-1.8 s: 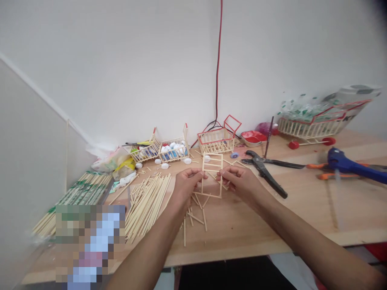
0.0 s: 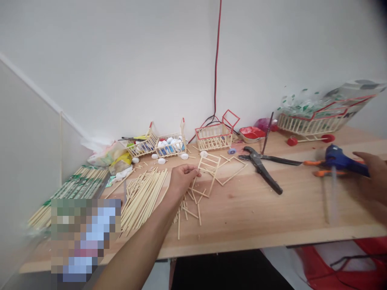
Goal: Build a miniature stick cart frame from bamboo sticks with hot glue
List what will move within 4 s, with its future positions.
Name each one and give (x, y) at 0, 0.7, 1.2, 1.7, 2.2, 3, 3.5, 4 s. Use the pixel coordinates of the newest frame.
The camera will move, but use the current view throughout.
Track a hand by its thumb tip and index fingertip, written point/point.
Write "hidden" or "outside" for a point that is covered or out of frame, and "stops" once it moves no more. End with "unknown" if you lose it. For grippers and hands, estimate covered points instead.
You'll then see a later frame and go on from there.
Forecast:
blue hot glue gun: (346, 162) (346, 162) (346, 162) (346, 162) (346, 162) (346, 162) (350, 162) (323, 178)
left hand: (200, 170)/(200, 173) (200, 170)/(201, 172) (202, 172)/(202, 174) (204, 172)/(203, 173) (198, 174)/(200, 176) (213, 174)/(215, 173) (215, 174)/(215, 177) (219, 176)/(220, 180)

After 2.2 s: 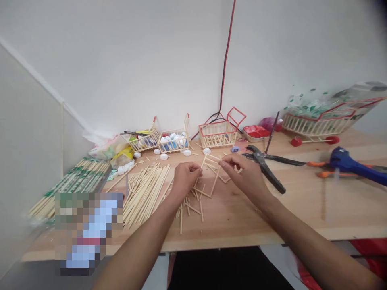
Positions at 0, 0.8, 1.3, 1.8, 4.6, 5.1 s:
blue hot glue gun: (353, 166) (353, 166) (355, 163) (331, 178) hidden hidden
left hand: (200, 170)/(203, 173) (217, 171)/(219, 170) (219, 171)/(219, 174) (223, 173)/(224, 177) (220, 171)/(219, 171) (220, 170)/(219, 172)
right hand: (222, 163)/(222, 166) (267, 161)/(261, 152) (355, 167)/(361, 155) (310, 187)/(298, 188) unknown

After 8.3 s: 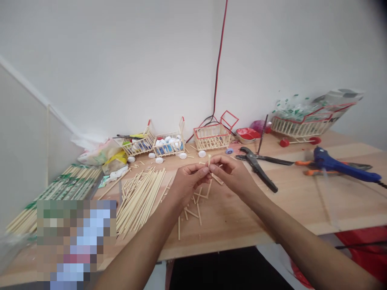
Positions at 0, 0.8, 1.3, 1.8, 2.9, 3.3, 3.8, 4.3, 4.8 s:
ladder-like bamboo stick frame: (203, 182) (202, 178) (202, 173) (204, 169) (208, 168) stops
short bamboo stick: (209, 162) (204, 170) (203, 167) (204, 166) stops
left hand: (211, 169)/(211, 170) (193, 175)/(194, 178) (195, 168)/(196, 171) (197, 166)/(198, 170) (201, 167)/(203, 170) stops
right hand: (209, 166)/(208, 165) (210, 167)/(211, 167) (211, 169)/(211, 170) (210, 169)/(209, 175) (213, 169)/(213, 179) (213, 169)/(207, 174) stops

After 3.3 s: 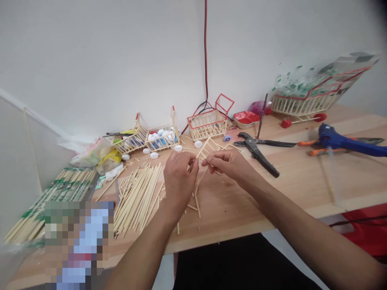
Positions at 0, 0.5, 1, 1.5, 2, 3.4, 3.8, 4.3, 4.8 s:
ladder-like bamboo stick frame: (203, 160) (202, 161) (202, 161) (202, 161) (201, 159) (201, 160) (198, 158) (193, 152) (199, 157)
short bamboo stick: (203, 160) (202, 159) (201, 160) (201, 159) (202, 159) (202, 159) (200, 158) (194, 151) (199, 154)
left hand: (195, 160)/(197, 163) (194, 160)/(196, 162) (194, 159)/(196, 163) (194, 159)/(196, 162) (194, 160)/(195, 161) (196, 159)/(196, 161) (193, 157)/(193, 158) (187, 152)/(186, 153) (193, 154)/(190, 156)
right hand: (207, 160)/(202, 166) (208, 162)/(203, 168) (210, 162)/(205, 166) (208, 162)/(206, 166) (207, 160)/(208, 163) (208, 158)/(209, 161) (212, 157)/(210, 158) (226, 140)/(228, 141) (201, 154)/(197, 154)

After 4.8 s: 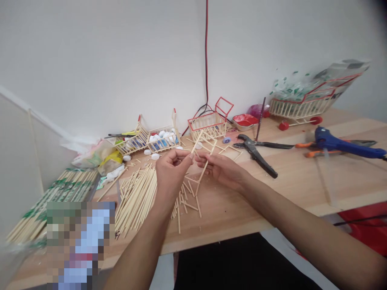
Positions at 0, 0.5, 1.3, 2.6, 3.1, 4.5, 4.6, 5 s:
left hand: (194, 154)/(191, 156) (196, 156)/(194, 156) (198, 157)/(194, 158) (199, 159)/(196, 160) (199, 160)/(197, 164) (200, 159)/(194, 160) (201, 159)/(193, 159) (204, 162)/(199, 159)
right hand: (202, 155)/(198, 155) (205, 157)/(206, 158) (207, 155)/(209, 157) (207, 156)/(208, 158) (206, 158)/(208, 159) (206, 158)/(206, 157) stops

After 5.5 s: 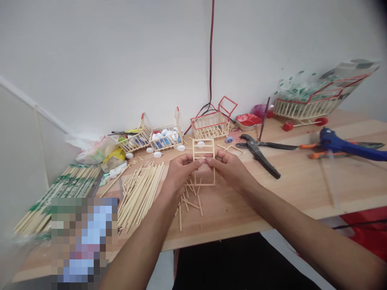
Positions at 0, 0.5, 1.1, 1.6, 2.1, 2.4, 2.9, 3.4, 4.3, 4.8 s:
left hand: (206, 160)/(202, 162) (205, 159)/(203, 159) (192, 154)/(187, 148) (202, 160)/(201, 163) (201, 161)/(200, 167) (200, 160)/(200, 166) (197, 157)/(197, 162) stops
right hand: (206, 160)/(206, 160) (206, 160)/(206, 160) (209, 156)/(209, 157) (207, 157)/(209, 157) (208, 158)/(209, 159) (208, 158)/(208, 157) (209, 157)/(205, 156) (209, 156)/(208, 155) stops

